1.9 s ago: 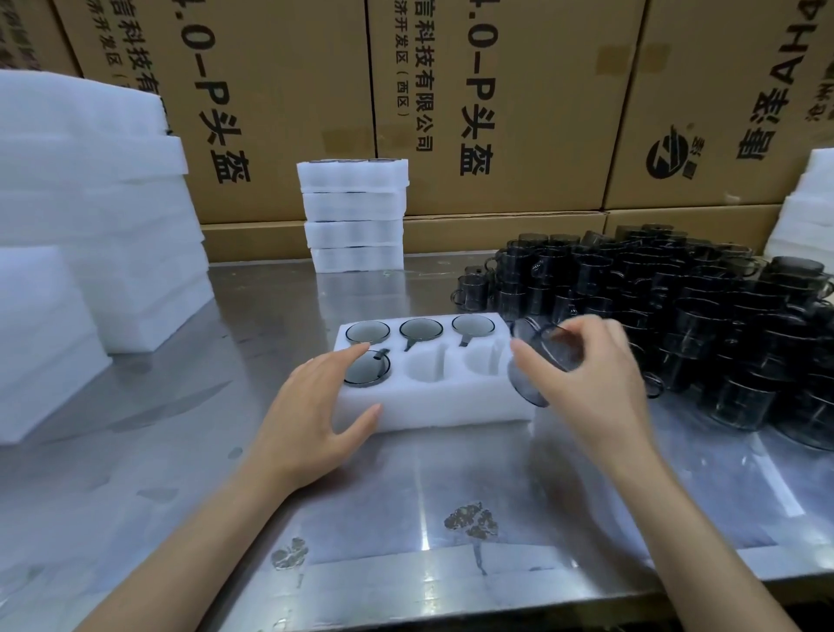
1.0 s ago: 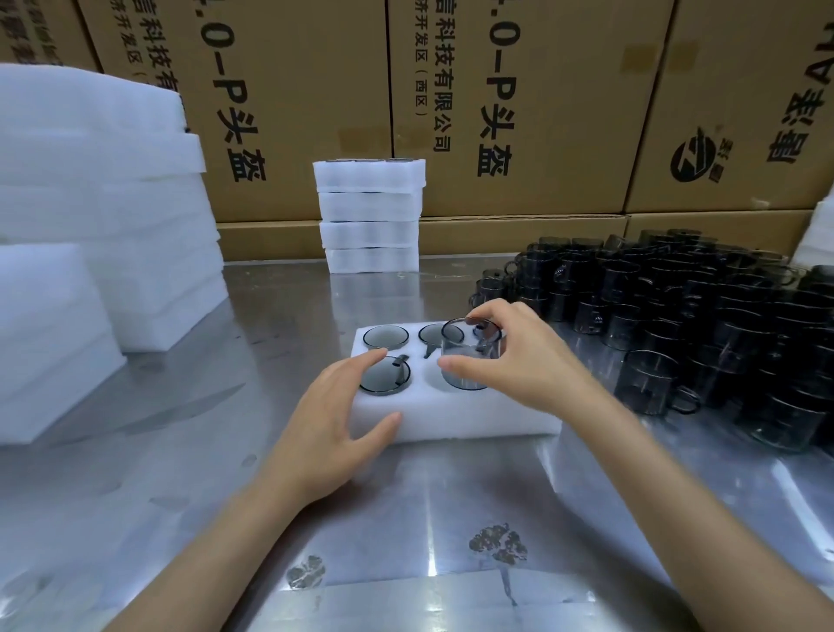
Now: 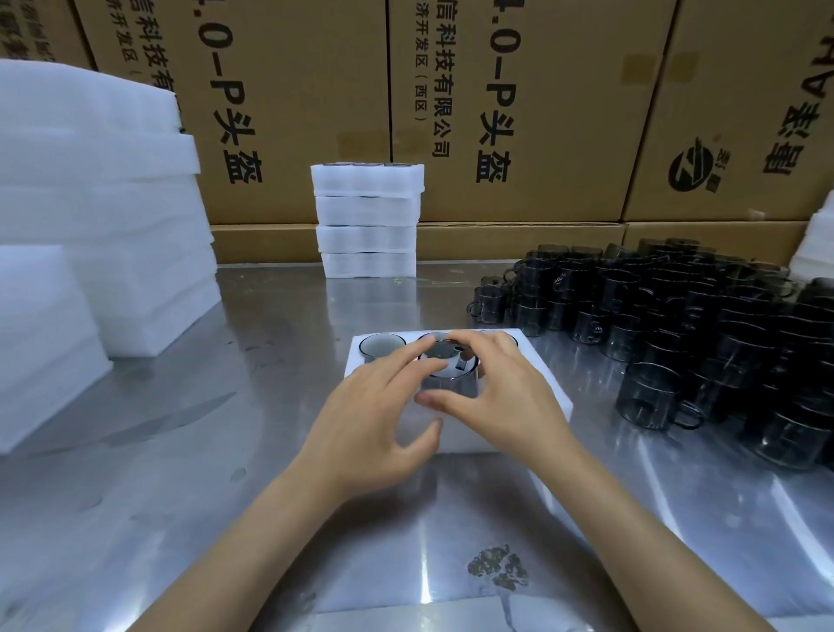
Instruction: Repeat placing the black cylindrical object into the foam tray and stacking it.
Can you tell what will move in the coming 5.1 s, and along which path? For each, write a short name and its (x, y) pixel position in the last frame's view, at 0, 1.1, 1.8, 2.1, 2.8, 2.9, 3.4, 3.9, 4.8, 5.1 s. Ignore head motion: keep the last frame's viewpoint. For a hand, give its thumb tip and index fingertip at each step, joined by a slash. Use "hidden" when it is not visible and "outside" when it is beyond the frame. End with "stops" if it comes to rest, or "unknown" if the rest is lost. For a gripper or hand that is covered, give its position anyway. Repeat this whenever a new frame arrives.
smoky black glass cup: (448, 371) (445, 381) (463, 380) stops
smoky black glass cup: (649, 396) (649, 396) (628, 389) (621, 387) (526, 367) (526, 366) (517, 370) stops
left hand: (438, 417)/(447, 360) (451, 433)/(444, 360) (444, 441)/(450, 387) (450, 434)/(456, 392) (447, 438)/(457, 391) (446, 438)/(458, 392) (445, 440)/(458, 391) (476, 425)/(474, 363) (503, 432)/(498, 375) (514, 440)/(511, 356)
right hand: (413, 394)/(434, 332) (456, 384)/(443, 340) (615, 359)/(610, 329) (595, 375)/(623, 370) (524, 368)/(518, 336) (521, 369)/(514, 342) (507, 379)/(497, 357) (575, 350)/(557, 307) (528, 377)/(534, 341) (529, 377)/(520, 325)

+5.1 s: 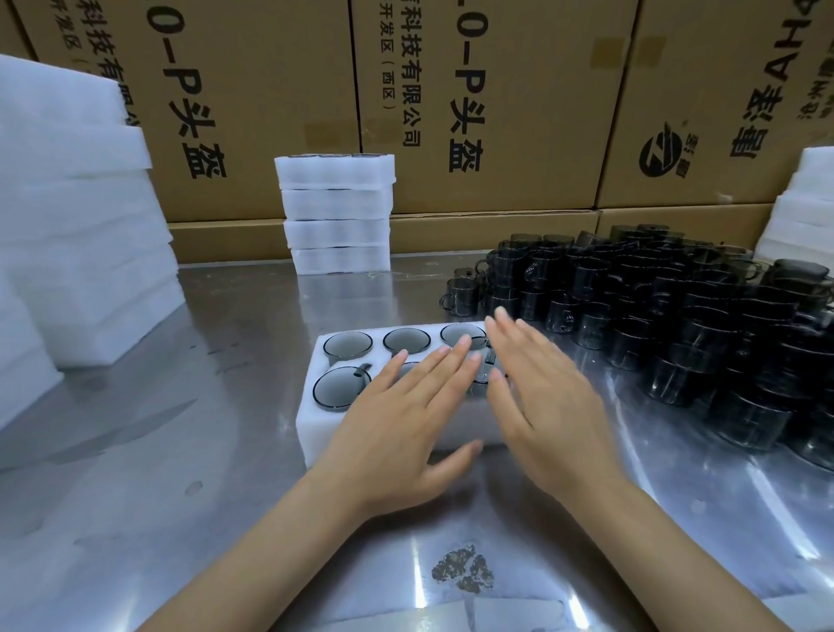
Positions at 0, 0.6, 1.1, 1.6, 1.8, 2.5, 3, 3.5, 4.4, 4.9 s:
white foam tray: (413, 387) (413, 387) (415, 386) (391, 299) (376, 240) (321, 111) (325, 135) stops
white foam tray: (8, 304) (8, 304) (8, 304) (8, 304) (8, 304) (8, 304) (8, 304) (8, 304) (8, 304) outside
smoky black glass cup: (407, 371) (407, 371) (409, 383) (373, 249) (358, 187) (309, 93) hidden hidden hidden hidden
smoky black glass cup: (485, 369) (483, 372) (481, 374) (460, 298) (439, 234) (361, 96) hidden hidden hidden hidden
left hand: (479, 437)/(475, 351) (489, 447)/(484, 360) (375, 373)/(326, 313) (297, 281)/(331, 279) (281, 268)/(301, 251) (291, 317)/(298, 298) (297, 307)/(309, 296) (309, 313)/(314, 297) (339, 407)/(345, 380) outside
right hand: (492, 372)/(484, 319) (485, 377)/(467, 349) (522, 375)/(514, 376) (467, 312)/(471, 316) (445, 241)/(444, 250) (362, 97)/(382, 112) (354, 138)/(386, 146) (361, 166)/(391, 180) (369, 376)/(363, 365) (368, 395)/(360, 385)

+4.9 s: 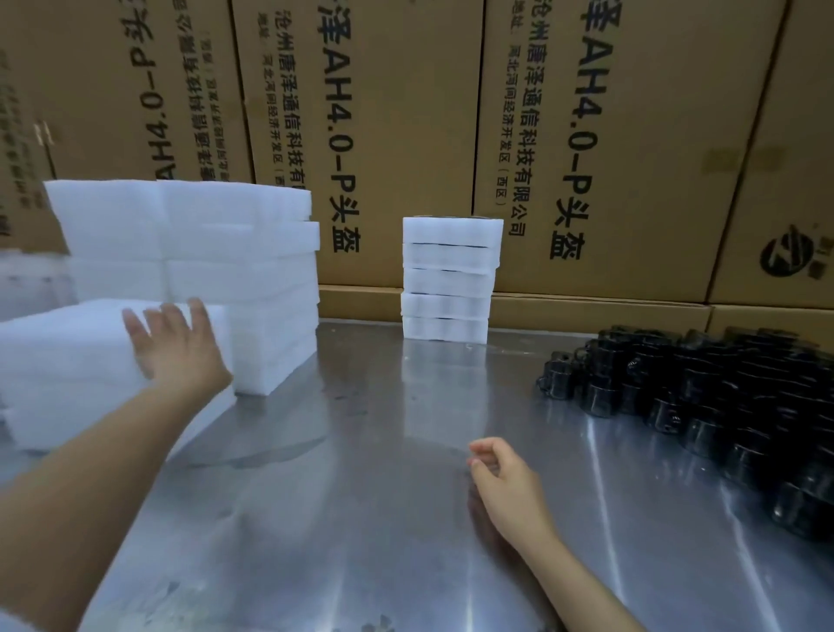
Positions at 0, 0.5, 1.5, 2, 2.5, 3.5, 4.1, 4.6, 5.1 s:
white foam tray: (111, 341) (187, 349) (502, 469) (533, 468) (544, 476) (551, 476) stops
smoky black glass cup: hidden hidden hidden hidden hidden (634, 358) (503, 404) (506, 410) (494, 405)
left hand: (210, 357)/(180, 296) (249, 378)/(252, 343) (406, 444)/(427, 422) (441, 422)/(445, 408) (446, 428)/(455, 415) (452, 429)/(460, 419) (472, 435)/(471, 411) (510, 442)/(505, 386) (481, 413)/(493, 380)
right hand: (472, 461)/(466, 451) (471, 463)/(464, 454) (591, 437)/(607, 464) (633, 442)/(634, 437) (669, 426)/(705, 400) (618, 356)/(645, 375) (490, 413)/(514, 369) (478, 415)/(523, 402) (498, 407)/(500, 384)

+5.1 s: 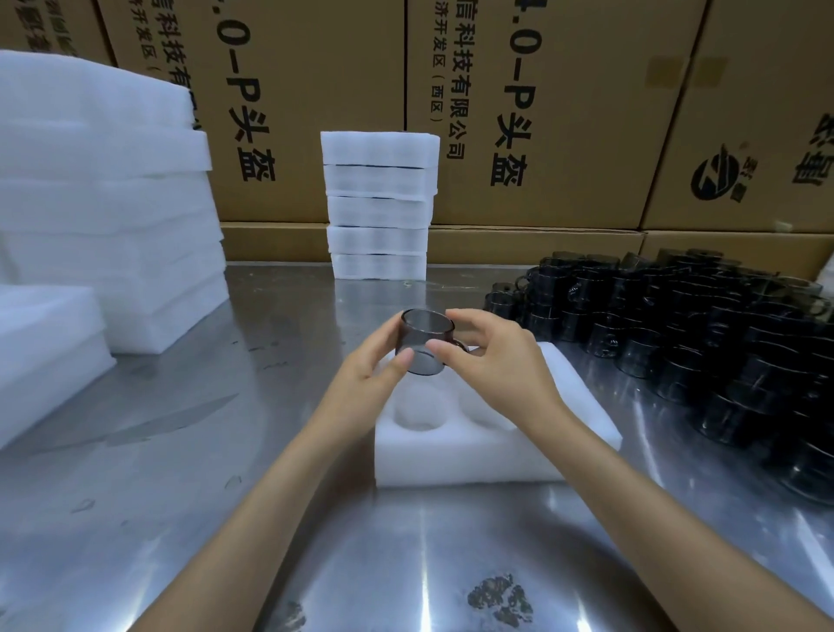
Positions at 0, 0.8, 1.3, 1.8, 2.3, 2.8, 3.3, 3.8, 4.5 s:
smoky black glass cup: (425, 341) (414, 345) (412, 352) (410, 360) (417, 360) stops
smoky black glass cup: hidden hidden hidden hidden hidden (591, 279) (585, 291) (497, 316) (474, 348)
left hand: (410, 352)/(422, 312) (413, 364)/(406, 305) (411, 363)/(398, 314) (414, 377)/(412, 324) (408, 377)/(406, 331) stops
right hand: (429, 343)/(431, 316) (430, 346)/(435, 330) (439, 332)/(431, 314) (435, 355)/(416, 323) (460, 334)/(450, 323) (580, 282)/(588, 259) (575, 290)/(585, 297) (491, 321)/(509, 333) (470, 353)/(472, 353)

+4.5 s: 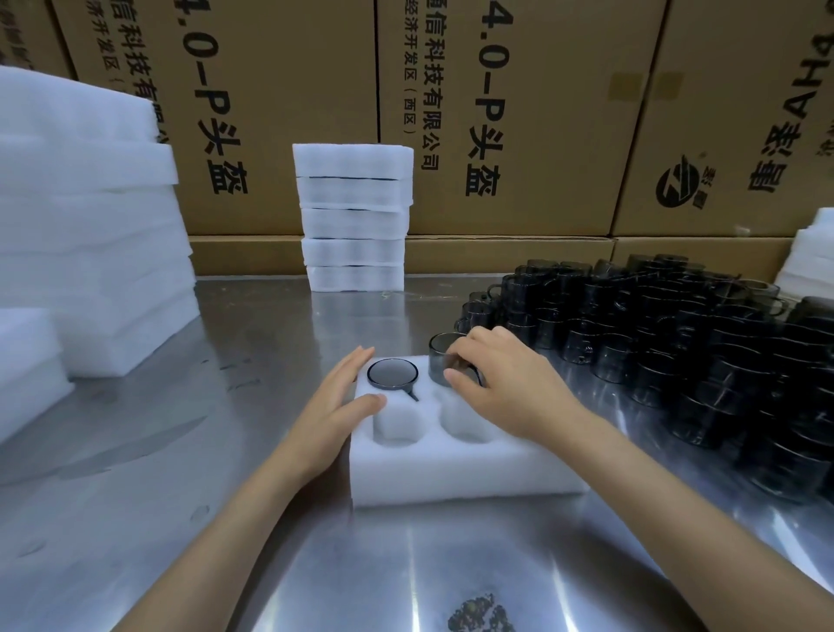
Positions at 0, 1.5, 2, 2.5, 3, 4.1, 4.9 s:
smoky black glass cup: hidden (520, 291) (517, 290) (518, 300) (533, 320) (517, 359) (515, 371)
left hand: (384, 396)/(379, 343) (402, 364)/(416, 333) (385, 366)/(370, 327) (393, 365)/(377, 327) (385, 366)/(377, 331) (393, 391)/(384, 338) (523, 413)/(515, 356)
right hand: (447, 365)/(449, 364) (468, 347)/(460, 333) (513, 284)/(518, 260) (522, 289)/(519, 296) (541, 302)/(534, 331) (520, 364)/(520, 369) (520, 362)/(498, 350)

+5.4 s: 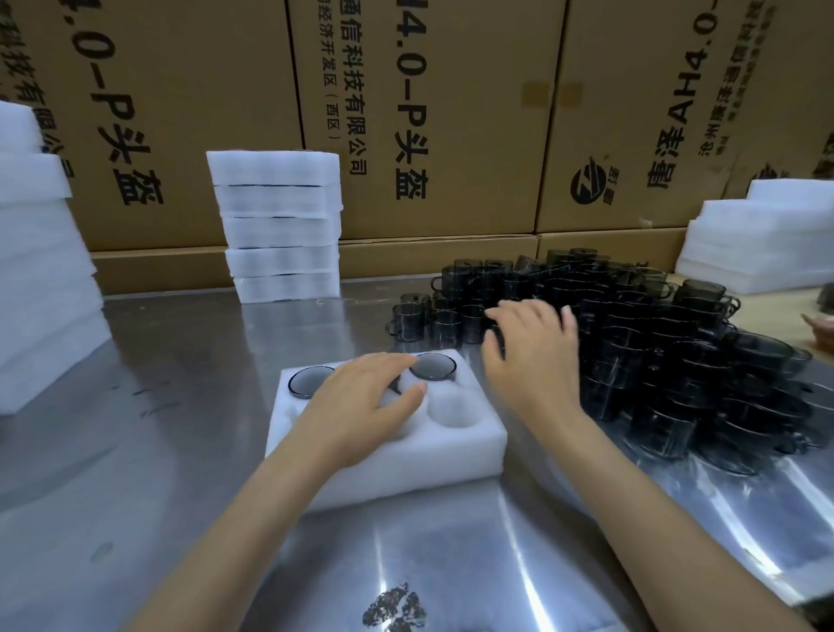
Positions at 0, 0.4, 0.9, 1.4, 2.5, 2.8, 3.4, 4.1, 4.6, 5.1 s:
smoky black glass cup: hidden hidden (560, 344) (444, 384) (448, 393) (452, 396) (445, 412) (449, 410) (444, 418) (453, 416)
left hand: (423, 380)/(425, 350) (419, 388)/(422, 359) (417, 390)/(422, 371) (397, 374)/(405, 368) (410, 403)/(417, 396) (435, 409)/(435, 354) (451, 423)/(452, 402) (436, 423)/(423, 430) (433, 432)/(429, 422) (435, 444)/(429, 417)
right hand: (490, 329)/(489, 309) (563, 355)/(584, 291) (550, 334)/(551, 284) (448, 388)/(442, 370) (421, 410)/(434, 402) (461, 370)/(447, 323) (442, 412)/(429, 359) (430, 418)/(428, 369) (424, 431)/(422, 369) (468, 398)/(448, 366)

